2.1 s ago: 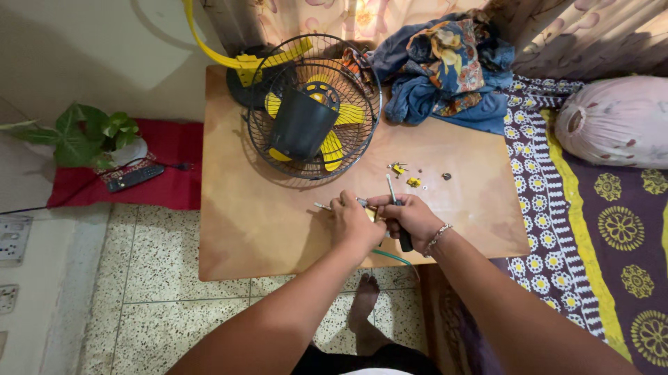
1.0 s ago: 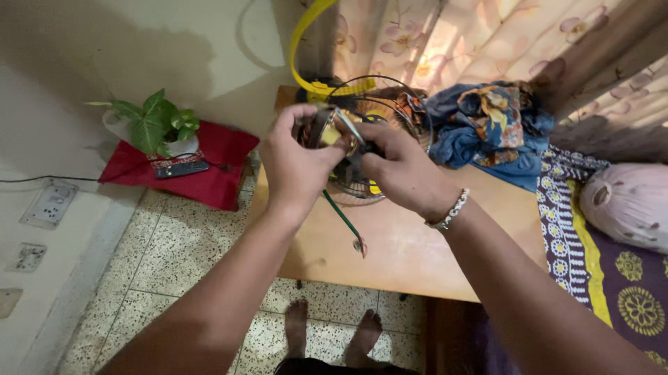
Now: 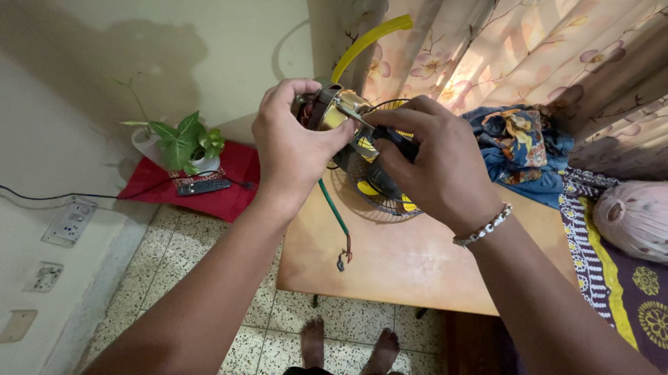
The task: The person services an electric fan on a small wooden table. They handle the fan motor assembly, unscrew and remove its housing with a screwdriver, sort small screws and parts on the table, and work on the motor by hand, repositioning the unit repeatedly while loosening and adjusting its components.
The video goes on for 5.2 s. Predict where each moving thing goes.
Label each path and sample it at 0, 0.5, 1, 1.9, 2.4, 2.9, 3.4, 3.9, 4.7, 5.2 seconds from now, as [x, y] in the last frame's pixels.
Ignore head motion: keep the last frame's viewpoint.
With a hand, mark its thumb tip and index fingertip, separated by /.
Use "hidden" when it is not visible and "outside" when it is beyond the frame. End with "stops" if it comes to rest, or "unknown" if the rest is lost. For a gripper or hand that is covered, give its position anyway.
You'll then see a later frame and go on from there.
brass-colored fan motor with green cable: [332, 111] [335, 110] [341, 109] [353, 106] [357, 105] [359, 99] [367, 100] [374, 105] [401, 122] [427, 114]
black-handled screwdriver: [379, 131] [383, 130] [382, 134] [398, 139] [403, 131] [412, 143] [415, 143] [416, 147] [443, 100] [459, 88]
left hand: [351, 119]/[315, 91] [356, 118]/[322, 92] [356, 121]/[327, 87] [371, 120]/[342, 80] [378, 120]/[338, 81] [379, 119]/[352, 76] [386, 123]/[361, 74] [394, 129]/[369, 82] [422, 152]/[409, 100] [449, 147]/[437, 82]
right hand: [379, 145]/[370, 119] [387, 146]/[378, 121] [380, 144]/[377, 119] [417, 135]/[403, 145] [410, 147]/[411, 135] [406, 164]/[426, 137] [435, 142]/[413, 156] [421, 162]/[414, 153] [422, 129]/[435, 98] [449, 121]/[449, 93]

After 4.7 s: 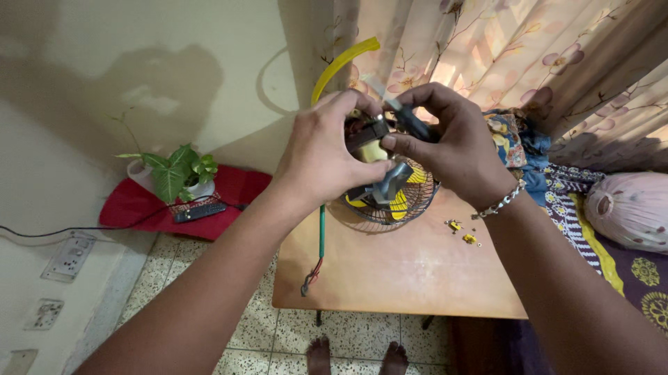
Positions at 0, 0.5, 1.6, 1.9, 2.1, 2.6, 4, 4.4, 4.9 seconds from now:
brass-colored fan motor with green cable: [367, 135] [389, 126] [493, 136] [512, 142] [519, 137] [513, 134] [366, 154] [373, 155] [405, 123]
black-handled screwdriver: [403, 112] [417, 100] [531, 113] [574, 119] [581, 118] [581, 93] [418, 131] [421, 138] [490, 98]
left hand: [389, 161]/[371, 115] [411, 154]/[392, 97] [516, 161]/[493, 111] [527, 168]/[509, 120] [535, 162]/[527, 114] [533, 157]/[524, 107] [378, 110]/[372, 103] [346, 133]/[346, 116] [386, 104]/[382, 82]
right hand: [387, 140]/[396, 111] [411, 131]/[409, 105] [511, 135]/[526, 111] [524, 140]/[544, 120] [530, 137]/[552, 115] [528, 133]/[557, 118] [394, 134]/[370, 127] [381, 149]/[377, 132] [430, 120]/[451, 108]

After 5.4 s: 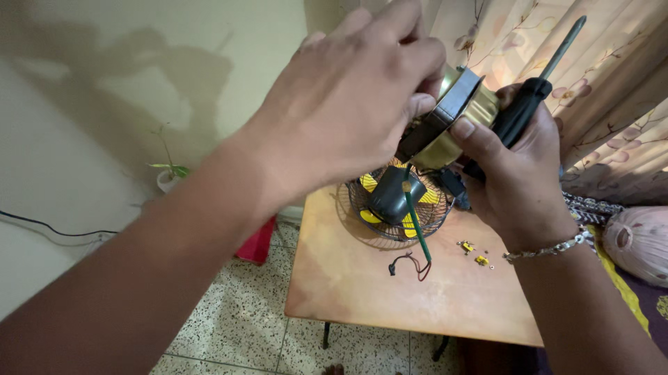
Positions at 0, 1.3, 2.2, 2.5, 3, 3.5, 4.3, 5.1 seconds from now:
brass-colored fan motor with green cable: [447, 117] [447, 120] [438, 133] [433, 142] [431, 153] [442, 193] [530, 192] [522, 172]
black-handled screwdriver: [530, 94] [524, 103] [514, 117] [500, 127] [493, 139] [494, 180] [592, 174] [596, 159]
left hand: [425, 104]/[413, 85] [428, 103]/[417, 86] [411, 123]/[421, 110] [408, 136]/[405, 125] [403, 146]/[391, 148] [427, 186]/[432, 176] [512, 171]/[502, 167] [497, 158]/[490, 161]
right hand: [460, 125]/[491, 106] [458, 131]/[490, 113] [448, 141]/[474, 130] [439, 152]/[468, 140] [427, 166]/[458, 156] [448, 195]/[468, 180] [539, 196]/[542, 166] [534, 179]/[546, 159]

